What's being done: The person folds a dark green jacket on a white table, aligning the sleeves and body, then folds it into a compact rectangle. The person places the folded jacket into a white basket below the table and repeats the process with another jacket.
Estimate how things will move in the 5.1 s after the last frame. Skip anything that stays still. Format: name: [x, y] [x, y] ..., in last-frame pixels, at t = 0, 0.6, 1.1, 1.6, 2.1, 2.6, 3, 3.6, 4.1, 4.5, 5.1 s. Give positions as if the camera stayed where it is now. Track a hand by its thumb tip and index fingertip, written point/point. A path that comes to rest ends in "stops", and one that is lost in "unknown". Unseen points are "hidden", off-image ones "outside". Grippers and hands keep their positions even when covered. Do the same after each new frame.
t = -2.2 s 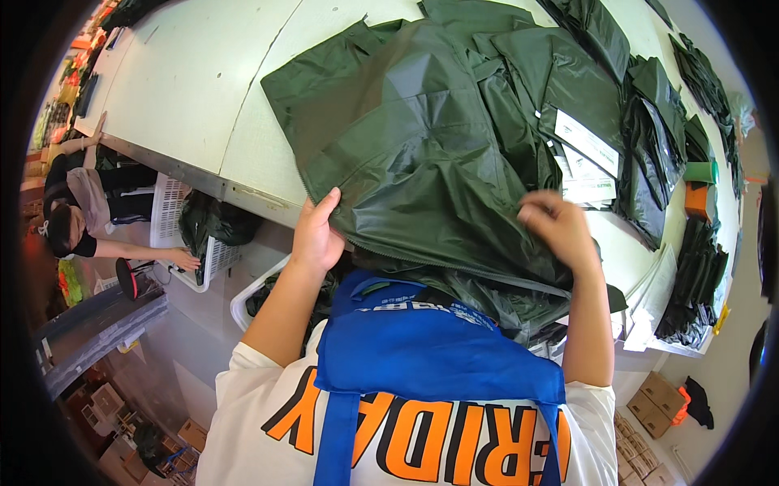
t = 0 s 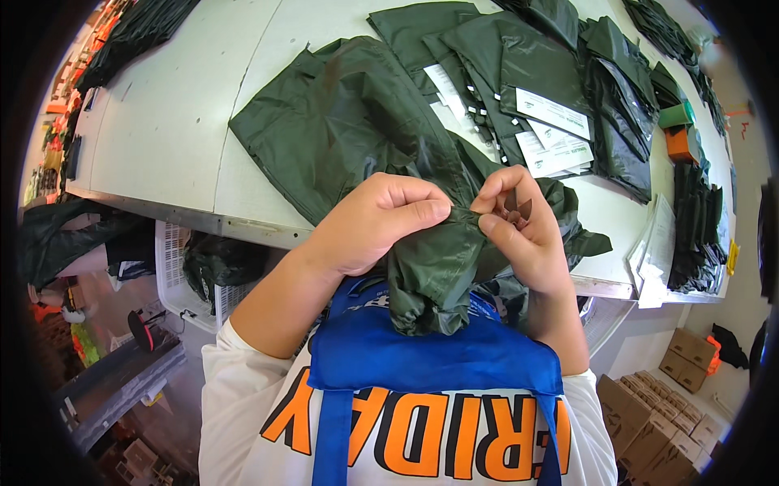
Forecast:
dark green jacket: [396, 164] [394, 168] [402, 169] [399, 166] [418, 178] [424, 175] [452, 179] [405, 146] [405, 153] [408, 152] [414, 156]
small thread snips: [517, 208] [520, 249] [484, 234] [506, 231] [523, 195] [538, 159] [544, 157] [564, 177] [529, 228] [516, 227] [509, 229]
left hand: [441, 211]/[452, 219] [443, 210]/[452, 225] [449, 221]/[458, 232] [451, 247]/[461, 236] [433, 194]/[439, 151] [440, 183]/[433, 143] [455, 210]/[455, 139] [437, 215]/[456, 196] [451, 231]/[470, 221] [455, 233]/[469, 224] [452, 238]/[468, 227]
right hand: [479, 226]/[480, 194] [497, 255]/[500, 219] [480, 256]/[494, 222] [475, 267]/[481, 199] [486, 217]/[490, 192] [514, 160]/[494, 170] [526, 153]/[491, 145] [520, 200]/[519, 170] [517, 247]/[541, 209] [502, 245]/[528, 223] [498, 244]/[523, 224]

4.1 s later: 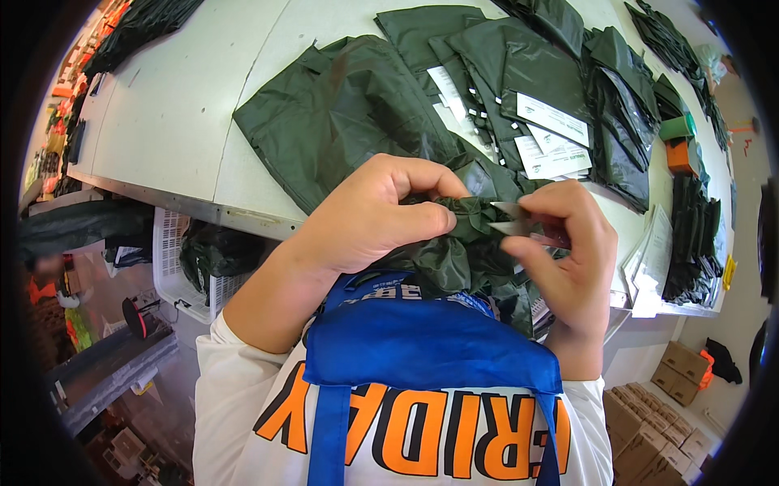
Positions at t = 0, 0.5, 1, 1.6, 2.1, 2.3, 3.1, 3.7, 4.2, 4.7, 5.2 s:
dark green jacket: [402, 146] [404, 146] [410, 149] [439, 181] [422, 178] [429, 170] [445, 121] [445, 161] [418, 170] [399, 163] [353, 153]
small thread snips: [520, 222] [506, 221] [499, 223] [533, 205] [503, 210] [541, 174] [579, 166] [592, 164] [480, 111] [379, 85] [312, 77]
left hand: [443, 223]/[462, 215] [446, 225]/[461, 217] [444, 230]/[460, 220] [456, 242]/[437, 117] [409, 164]/[407, 100] [439, 185]/[435, 129] [468, 193]/[471, 148] [426, 276]/[430, 218] outside [295, 158]/[273, 161] [321, 129]/[319, 122]
right hand: [507, 241]/[532, 205] [493, 239]/[519, 218] [489, 237]/[514, 219] [487, 245]/[499, 200] [454, 219]/[478, 181] [492, 176]/[512, 185] [535, 166]/[549, 168] [545, 165]/[555, 160] [563, 200]/[568, 189] [521, 116]/[521, 106] [322, 129]/[289, 78]

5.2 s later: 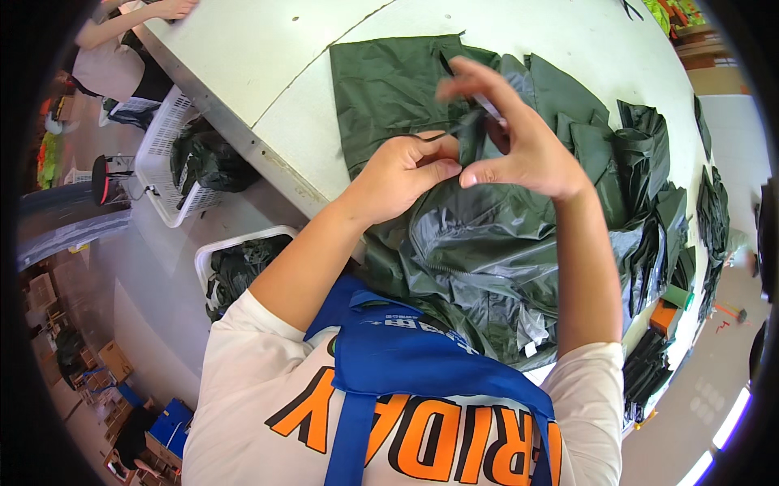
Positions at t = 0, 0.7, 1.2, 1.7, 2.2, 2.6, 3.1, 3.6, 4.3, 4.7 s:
dark green jacket: [475, 219] [504, 190] [530, 177] [493, 172] [488, 219] [513, 269] [523, 284] [509, 230] [482, 226] [494, 214]
small thread snips: [492, 111] hidden hidden [458, 204] [475, 243] [586, 248] [575, 264] [523, 309] [484, 173] [582, 190]
left hand: [451, 162]/[452, 151] [473, 106]/[471, 84] [484, 98]/[469, 74] [425, 176]/[406, 169] [395, 175]/[391, 170] [472, 234]/[482, 240] [511, 270]/[523, 277] [458, 270]/[449, 263] [472, 150]/[476, 140] [472, 133]/[461, 115]
right hand: [463, 173]/[462, 85] [692, 186]/[689, 171] [676, 191]/[681, 174] [443, 210]/[448, 200] [443, 251]/[461, 244] [532, 254]/[540, 248] [533, 272]/[539, 271] [499, 310]/[508, 303] [487, 198]/[503, 172] [558, 184]/[557, 179]

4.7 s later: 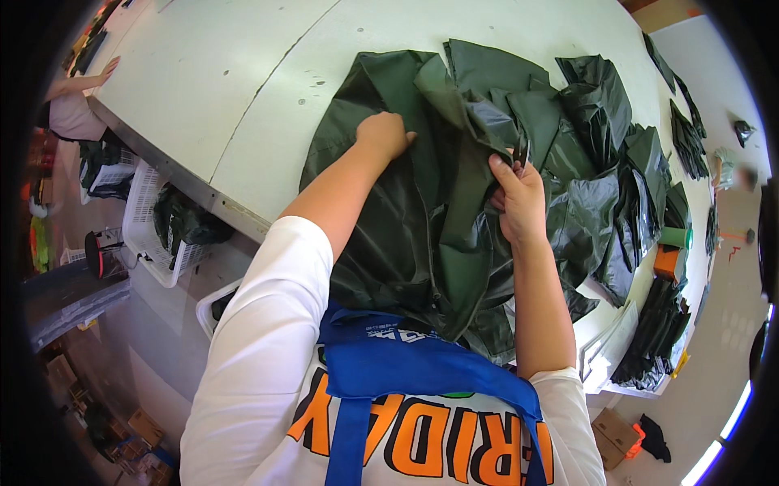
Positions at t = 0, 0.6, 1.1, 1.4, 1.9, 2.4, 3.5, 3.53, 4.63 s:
dark green jacket: [444, 207] [450, 207] [445, 215] [442, 228] [436, 250] [440, 243] [451, 229] [453, 229] [446, 218]
small thread snips: [520, 157] [555, 168] [572, 186] [481, 228] [427, 212] [487, 225] hidden hidden [496, 225]
left hand: [409, 133]/[395, 120] [332, 149]/[356, 135] [340, 181]/[374, 161] [363, 206]/[398, 187] [380, 227]/[413, 211] [377, 238]/[409, 209] [417, 313]/[415, 303] [422, 307]/[421, 296] [295, 126]/[330, 101]
right hand: [491, 159]/[491, 154] [534, 166]/[527, 169] [550, 184]/[547, 180] [465, 234]/[482, 201] [424, 232]/[443, 207] [444, 204]/[448, 202] [570, 296]/[583, 298] [567, 299]/[579, 298] [478, 238]/[504, 220]

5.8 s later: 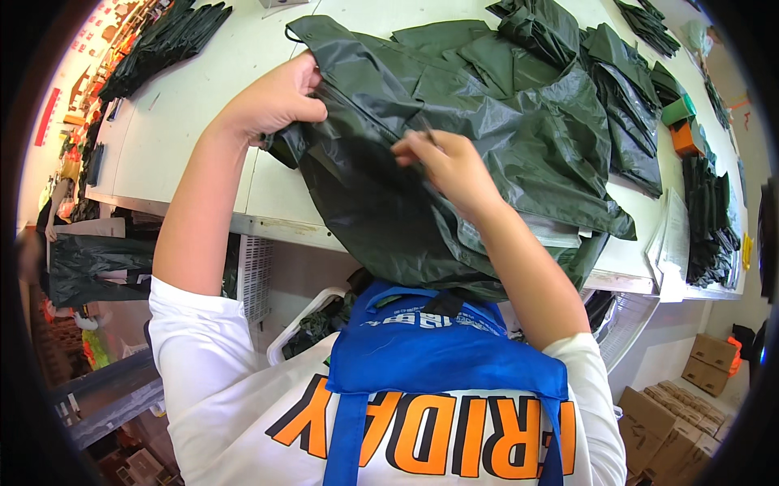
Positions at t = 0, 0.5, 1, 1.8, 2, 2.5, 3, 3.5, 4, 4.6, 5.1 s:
dark green jacket: [463, 134] [463, 178] [465, 171] [458, 186] [467, 183] [488, 187] [470, 189] [458, 189] [467, 183] [498, 169] [563, 113]
small thread snips: [427, 134] [471, 162] hidden hidden hidden [623, 236] [450, 235] [453, 229] hidden hidden hidden
left hand: [320, 110]/[343, 68] [332, 21]/[335, 1] [214, 41]/[221, 27] [476, 215]/[471, 210] [473, 218]/[468, 213] [398, 222]/[397, 209] [334, 244]/[331, 234] [330, 241]/[326, 238] [340, 150]/[328, 146] [286, 106]/[293, 88] outside
right hand: [412, 138]/[404, 152] [456, 165]/[462, 178] [621, 253]/[616, 255] [565, 248]/[574, 246] [566, 249]/[574, 248] [617, 240]/[622, 243] [445, 243]/[452, 236] [452, 244]/[459, 235] [590, 140]/[592, 137] [690, 194]/[690, 194] unknown

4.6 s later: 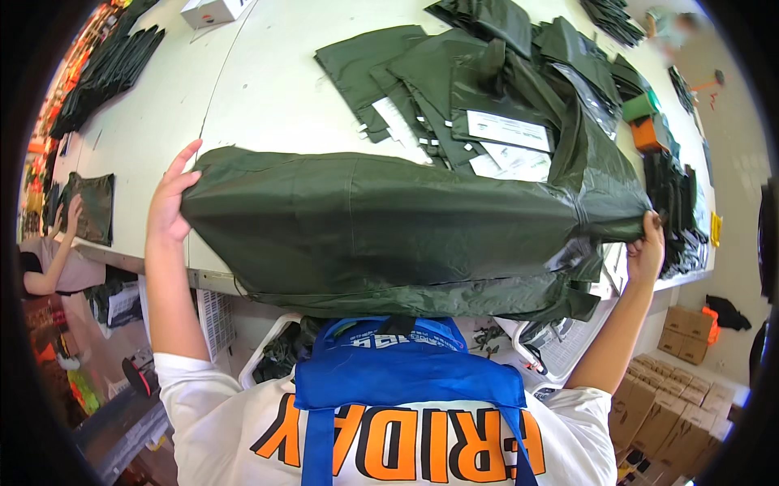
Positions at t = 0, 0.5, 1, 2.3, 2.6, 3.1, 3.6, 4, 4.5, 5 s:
dark green jacket: [420, 231] [498, 161] hidden [376, 163] [383, 142] [413, 149] [396, 163] [355, 175] [319, 194] [308, 216]
small thread snips: hidden hidden hidden hidden hidden hidden hidden [393, 284] [359, 208] [393, 236]
left hand: [198, 173]/[205, 146] outside unknown

